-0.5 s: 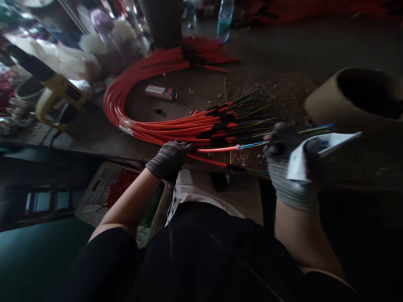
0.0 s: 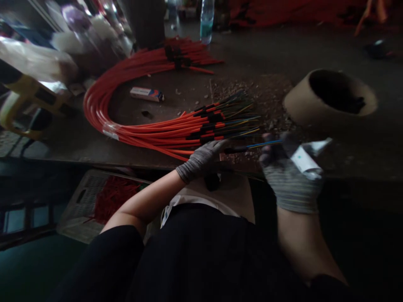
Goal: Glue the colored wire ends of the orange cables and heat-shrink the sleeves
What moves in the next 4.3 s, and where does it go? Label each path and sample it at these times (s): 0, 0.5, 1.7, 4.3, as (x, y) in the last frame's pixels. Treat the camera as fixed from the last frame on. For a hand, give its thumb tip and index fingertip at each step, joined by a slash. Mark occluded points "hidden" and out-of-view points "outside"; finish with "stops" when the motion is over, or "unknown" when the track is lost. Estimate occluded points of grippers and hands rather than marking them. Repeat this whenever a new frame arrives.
white glue tube: (309, 157) (264, 148) (255, 126) hidden
orange cable with colored wire ends: hidden (221, 140) (190, 143) (213, 150)
left hand: (225, 164)/(227, 147) (224, 139)/(223, 136) (212, 125)/(209, 135) (202, 153)/(204, 146)
right hand: (317, 149)/(292, 142) (254, 134)/(241, 138) (246, 125)/(234, 122) unknown

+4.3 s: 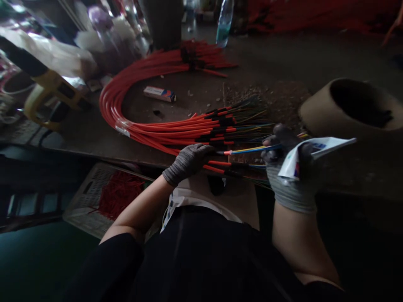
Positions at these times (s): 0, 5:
left hand: (210, 155)/(213, 148) (177, 148)/(179, 142)

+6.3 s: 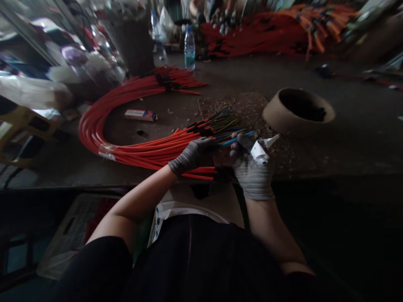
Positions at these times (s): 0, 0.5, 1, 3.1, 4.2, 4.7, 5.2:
white glue tube: (261, 149) (248, 144) hidden hidden (278, 157) (262, 144) (242, 141)
orange cable with colored wire ends: (211, 147) (183, 154) (150, 163) (192, 159) hidden hidden hidden
orange cable with colored wire ends: hidden hidden hidden hidden (203, 148) (204, 143) (172, 154)
left hand: (216, 153)/(217, 146) (211, 137)/(209, 134) (166, 164)/(160, 127) (180, 159)/(183, 150) (207, 156)/(208, 154) (214, 145)/(216, 138) (187, 139)/(189, 141)
right hand: (259, 140)/(236, 143) (238, 142)/(227, 136) unknown

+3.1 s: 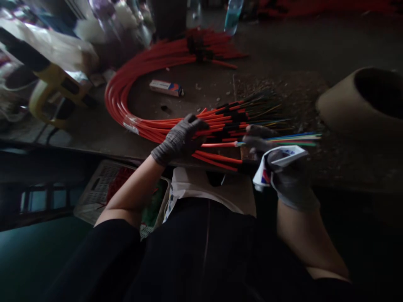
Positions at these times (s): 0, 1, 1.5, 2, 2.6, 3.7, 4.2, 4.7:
white glue tube: hidden (343, 159) (332, 140) (305, 131) (223, 142) (238, 153) (249, 151) (315, 132)
orange cable with colored wire ends: hidden (229, 134) (240, 129) (209, 136) (174, 151) (205, 155) (205, 151) (217, 139)
left hand: (206, 143)/(210, 133) (234, 143)/(233, 141) (252, 132)/(255, 124) (239, 119)/(232, 122) (202, 191)/(189, 121) (250, 224)/(263, 222) (251, 208)/(268, 198) (191, 147)/(196, 140)

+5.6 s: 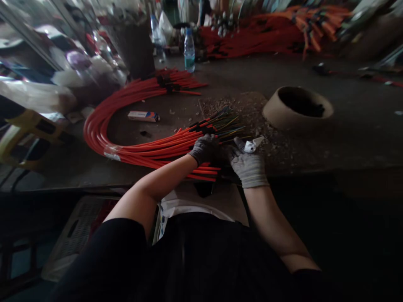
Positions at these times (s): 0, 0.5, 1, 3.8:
white glue tube: (286, 135) (310, 136) (278, 138) (280, 145)
orange cable with colored wire ends: (209, 143) (228, 143) (202, 148) (210, 155)
left hand: (216, 146)/(213, 143) (247, 142)/(245, 138) (245, 129)/(245, 119) (189, 161)/(188, 150)

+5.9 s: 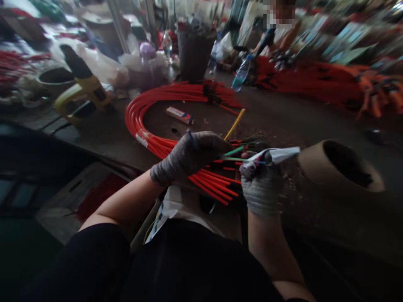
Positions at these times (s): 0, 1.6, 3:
white glue tube: (272, 156) hidden (339, 206)
orange cable with colored wire ends: (211, 159) (191, 163) (228, 180)
left hand: (230, 158)/(229, 151) (223, 181)/(229, 172) (230, 185)/(234, 174)

